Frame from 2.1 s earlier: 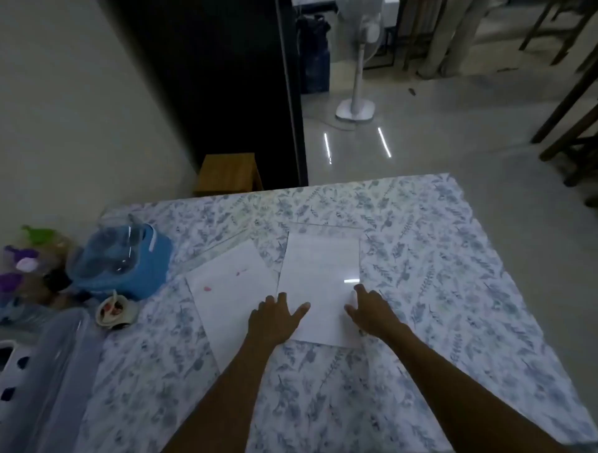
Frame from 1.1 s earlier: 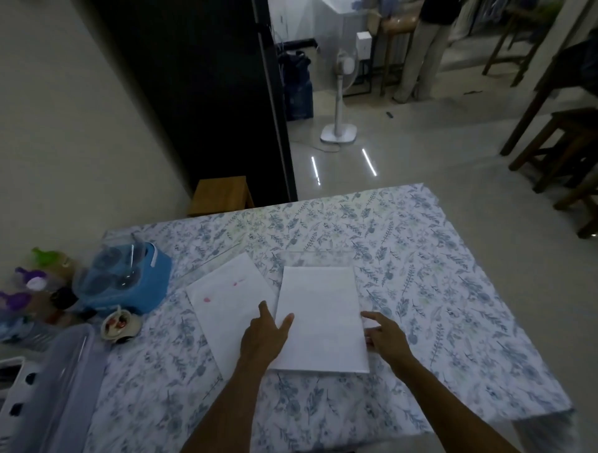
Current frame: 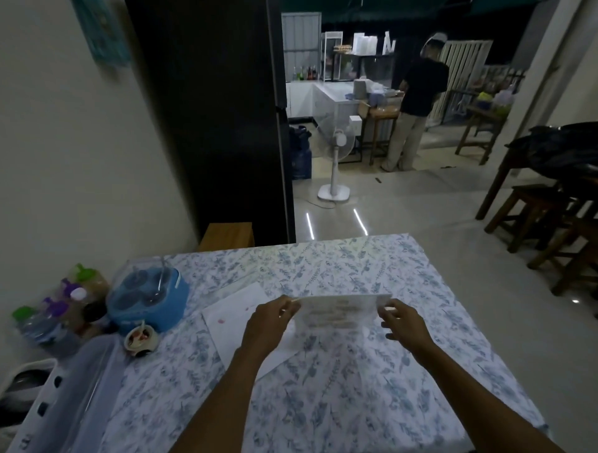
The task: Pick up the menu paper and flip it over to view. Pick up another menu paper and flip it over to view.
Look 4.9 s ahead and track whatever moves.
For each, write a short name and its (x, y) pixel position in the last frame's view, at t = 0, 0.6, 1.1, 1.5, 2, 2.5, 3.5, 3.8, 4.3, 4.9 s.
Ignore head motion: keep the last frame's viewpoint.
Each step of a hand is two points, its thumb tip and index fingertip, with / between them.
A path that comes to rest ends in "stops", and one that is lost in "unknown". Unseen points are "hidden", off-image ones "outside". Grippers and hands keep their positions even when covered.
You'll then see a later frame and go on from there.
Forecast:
Thai food menu in clear stand: (340, 316) (338, 278) (337, 268) stops
Chinese food menu in clear stand: (241, 327) (241, 327) (241, 327) (241, 327) (241, 327) (241, 327) (244, 319) (230, 294) (244, 302) (246, 289)
left hand: (298, 300)/(294, 309) (303, 260)/(299, 263) (303, 254)/(300, 256) (303, 254)/(300, 257) (301, 254)/(294, 257) (240, 291)/(237, 300) (215, 344)/(208, 341) (205, 295)/(193, 295) (213, 281)/(204, 283) (214, 259)/(204, 266)
right hand: (381, 307)/(378, 308) (372, 256)/(370, 259) (370, 251)/(367, 254) (370, 253)/(368, 256) (360, 264)/(368, 263) (286, 302)/(294, 294) (274, 328)/(285, 317) (258, 288)/(268, 301) (278, 278)/(280, 280) (281, 251)/(282, 254)

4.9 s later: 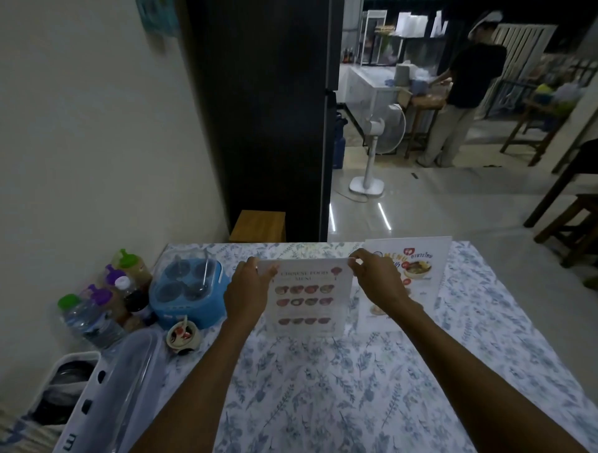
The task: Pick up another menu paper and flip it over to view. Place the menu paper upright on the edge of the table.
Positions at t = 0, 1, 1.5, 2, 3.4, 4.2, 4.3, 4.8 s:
Thai food menu in clear stand: (408, 283) (408, 283) (408, 283) (408, 283) (408, 283) (395, 279) (395, 278) (413, 276)
Chinese food menu in clear stand: (306, 299) (304, 289) (305, 288) (306, 288) (303, 279) stops
left hand: (274, 262)/(261, 268) (269, 255)/(268, 247) (282, 259)/(273, 236) (288, 266)/(277, 236) (388, 296)/(366, 264) (375, 285)/(353, 272) (375, 283)/(355, 271) (388, 274)/(372, 262)
right hand: (352, 259)/(351, 262) (346, 252)/(347, 244) (345, 256)/(346, 235) (339, 256)/(344, 231) (422, 296)/(434, 271) (428, 288)/(431, 278) (428, 287)/(429, 277) (448, 286)/(450, 278)

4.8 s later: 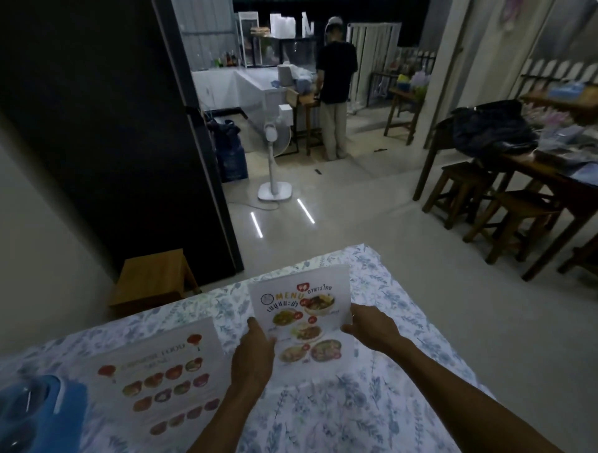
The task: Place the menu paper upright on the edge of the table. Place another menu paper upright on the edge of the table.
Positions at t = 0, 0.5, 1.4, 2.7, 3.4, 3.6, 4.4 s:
Thai food menu in clear stand: (303, 324) (369, 275) (347, 224) stops
left hand: (273, 333)/(255, 321) (339, 281)/(325, 271) (332, 228)/(317, 220) (330, 229)/(317, 224) (346, 248)/(329, 240) (329, 282)/(310, 270) (106, 405)/(80, 417)
right hand: (339, 325)/(342, 311) (402, 283)/(408, 275) (373, 220)/(374, 217) (372, 229)/(374, 218) (389, 258)/(398, 243) (369, 291)/(379, 273) (214, 371)/(226, 338)

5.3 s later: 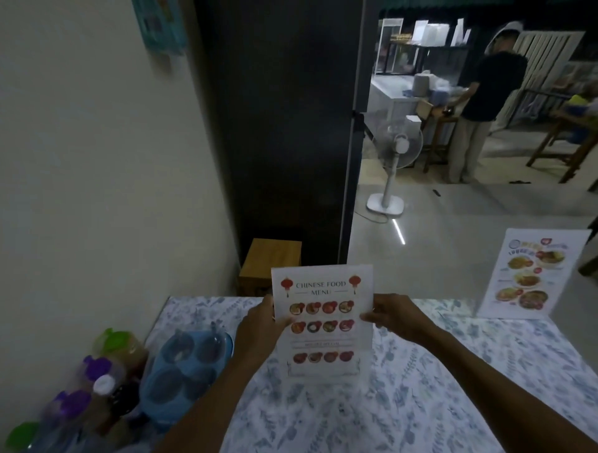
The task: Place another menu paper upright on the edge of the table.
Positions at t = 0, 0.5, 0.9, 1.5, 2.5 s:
Chinese food menu in clear stand: (322, 323) (243, 277) (189, 276) (172, 273) (173, 269)
left hand: (297, 314)/(283, 305) (217, 268)/(206, 262) (164, 269)/(152, 268) (129, 263)/(134, 270) (146, 256)/(146, 261)
right hand: (364, 315)/(360, 311) (278, 278)/(280, 274) (222, 272)/(224, 267) (205, 268)/(204, 265) (206, 276)/(212, 268)

